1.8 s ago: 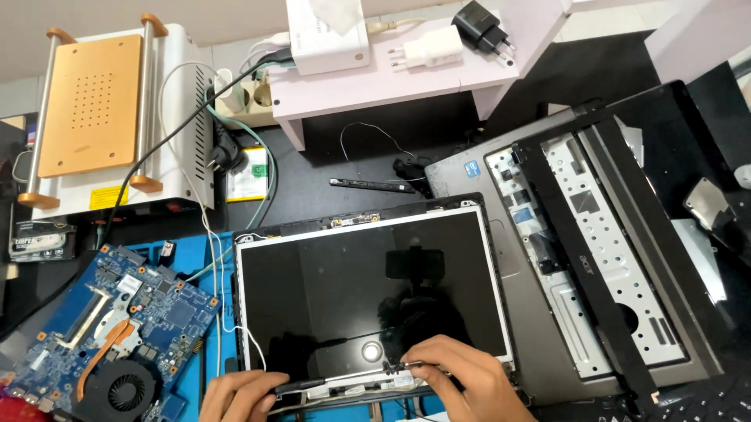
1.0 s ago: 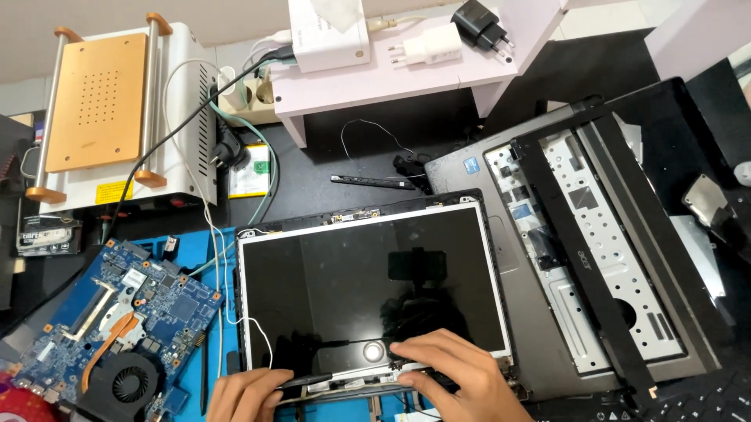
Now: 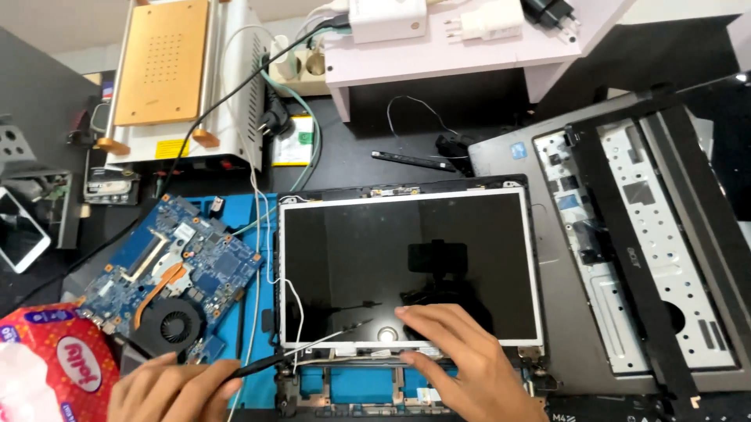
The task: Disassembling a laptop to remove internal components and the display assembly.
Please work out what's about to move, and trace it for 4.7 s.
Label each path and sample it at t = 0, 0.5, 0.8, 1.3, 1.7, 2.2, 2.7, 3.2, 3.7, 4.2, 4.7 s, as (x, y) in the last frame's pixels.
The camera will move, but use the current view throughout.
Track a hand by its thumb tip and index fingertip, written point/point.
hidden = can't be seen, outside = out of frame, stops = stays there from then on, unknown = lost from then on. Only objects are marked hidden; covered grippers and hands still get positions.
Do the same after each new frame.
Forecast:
black-handled screwdriver: (285, 355) (218, 401) (217, 393) (249, 388) (266, 379) (265, 373) (272, 372) (262, 378) (257, 383) (255, 383) (241, 372)
left hand: (243, 371)/(232, 361) (184, 414)/(168, 407) (191, 416)/(180, 395) (238, 416)/(231, 399) (282, 409)/(262, 399) (256, 401)/(246, 390) (256, 401)/(246, 389) (241, 406)/(240, 391) (242, 412)/(236, 391) (238, 415)/(235, 385) (221, 392)/(220, 368)
right hand: (406, 358)/(402, 312) (303, 385)/(291, 356) (311, 369)/(315, 361) (312, 366)/(308, 351) (313, 367)/(309, 352) (312, 363)/(308, 351) (311, 362)/(312, 351) (312, 362)/(313, 351) (312, 360)/(313, 346) (315, 359)/(318, 348) (318, 366)/(309, 336)

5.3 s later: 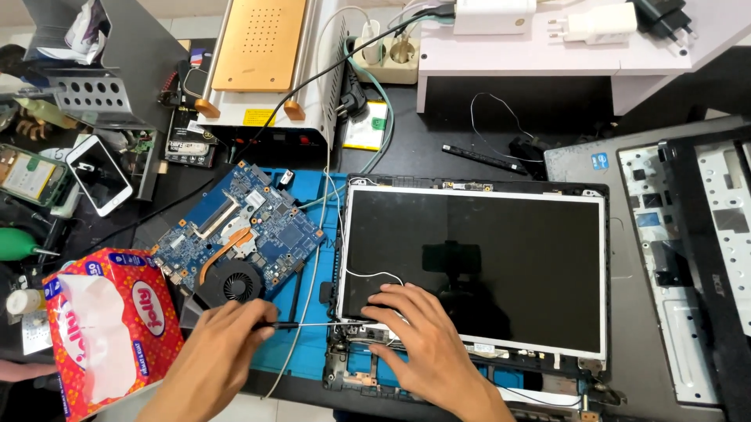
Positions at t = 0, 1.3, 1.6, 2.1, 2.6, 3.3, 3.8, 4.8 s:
black-handled screwdriver: (287, 325) (283, 344) (283, 344) (291, 351) (308, 347) (293, 355) (296, 354) (339, 354)
left hand: (268, 334)/(269, 322) (264, 366)/(274, 336) (267, 362)/(275, 337) (285, 376)/(286, 355) (308, 367)/(290, 354) (297, 374)/(290, 351) (300, 370)/(291, 342) (314, 369)/(307, 343)
right hand: (372, 350)/(367, 313) (392, 366)/(344, 349) (391, 365)/(347, 347) (392, 363)/(348, 347) (391, 365)/(347, 347) (390, 369)/(349, 349) (390, 367)/(349, 349) (416, 349)/(416, 332)

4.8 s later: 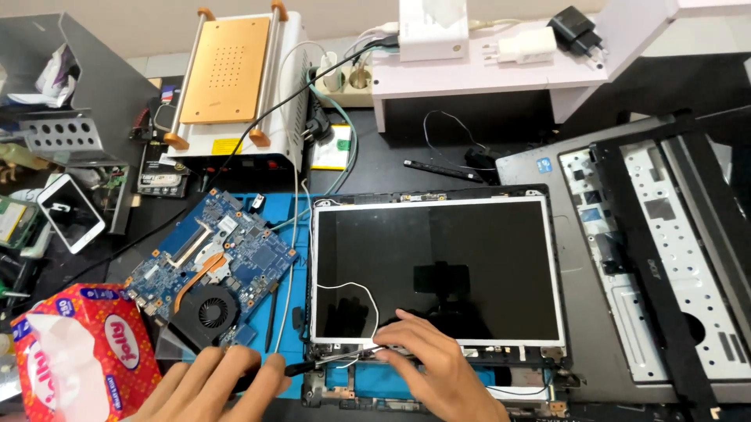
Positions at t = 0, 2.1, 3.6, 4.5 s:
right hand: (381, 356)/(380, 339) (568, 335)/(563, 289) (577, 338)/(569, 301) (575, 346)/(568, 300)

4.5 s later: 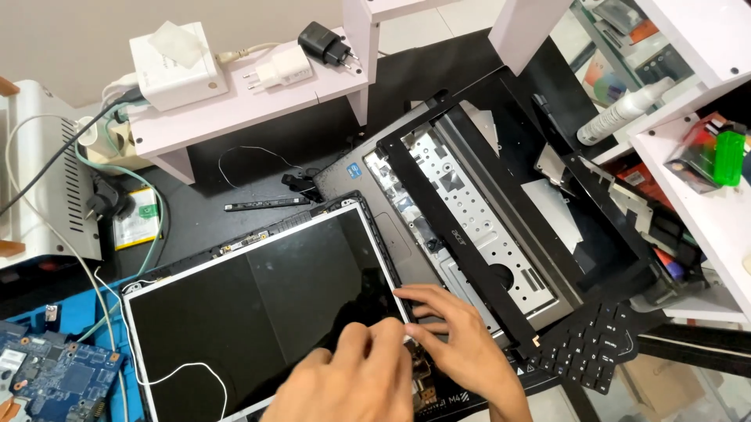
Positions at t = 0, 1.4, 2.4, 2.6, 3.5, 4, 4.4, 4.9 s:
left hand: (388, 364)/(370, 349) (337, 369)/(330, 355) (375, 373)/(357, 371) (414, 376)/(402, 360) (450, 375)/(429, 347) (465, 362)/(426, 344) (461, 365)/(423, 347) (443, 359)/(411, 338)
right hand: (412, 330)/(396, 290) (409, 344)/(415, 336) (415, 329)/(404, 294) (416, 327)/(405, 295) (414, 325)/(403, 298) (430, 331)/(415, 307) (425, 335)/(410, 304) (415, 340)/(414, 317)

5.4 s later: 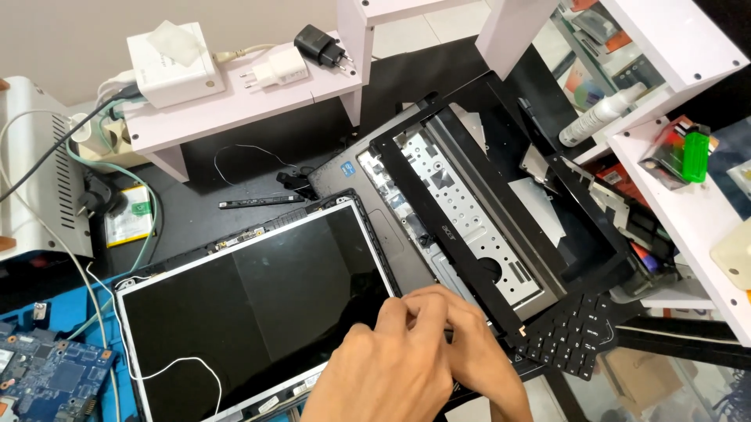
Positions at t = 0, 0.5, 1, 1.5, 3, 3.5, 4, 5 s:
black-handled screwdriver: hidden hidden (304, 354) (258, 416) outside outside hidden hidden
left hand: (423, 358)/(398, 345) (384, 362)/(369, 339) (287, 368)/(278, 356) (250, 411)/(249, 408) outside (153, 396)/(132, 373) (167, 389)/(151, 369) (199, 406)/(171, 380)
right hand: (414, 336)/(408, 307) (417, 329)/(404, 307) (402, 347)/(397, 325) (380, 347)/(369, 341) (358, 307)/(371, 258) (371, 287)/(387, 244) (380, 282)/(404, 238) (400, 283)/(413, 244)

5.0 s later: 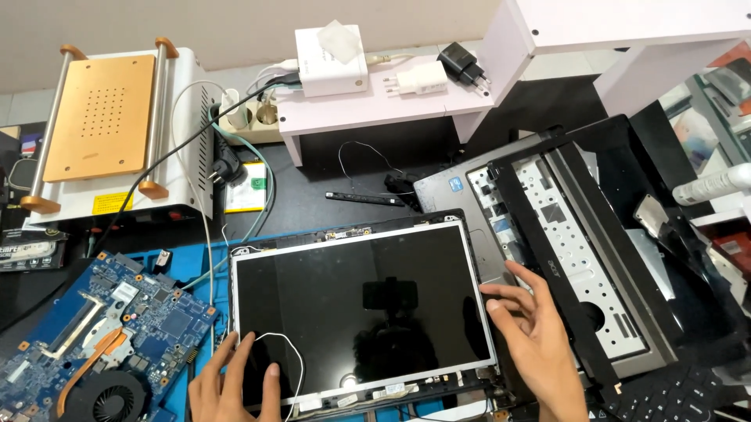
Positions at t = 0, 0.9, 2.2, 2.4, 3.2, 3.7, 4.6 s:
black-handled screwdriver: hidden hidden (187, 409) (198, 407) outside (146, 269) (156, 255)
left hand: (269, 372)/(249, 341) (271, 371)/(257, 350) (201, 397)/(195, 386) outside/(184, 408) outside (136, 303)/(135, 280) (135, 299)/(150, 262)
right hand: (493, 304)/(508, 267) (480, 309)/(500, 258) (483, 309)/(496, 268) (486, 307)/(502, 269) (479, 302)/(489, 270) (474, 304)/(483, 281) (475, 304)/(485, 282)

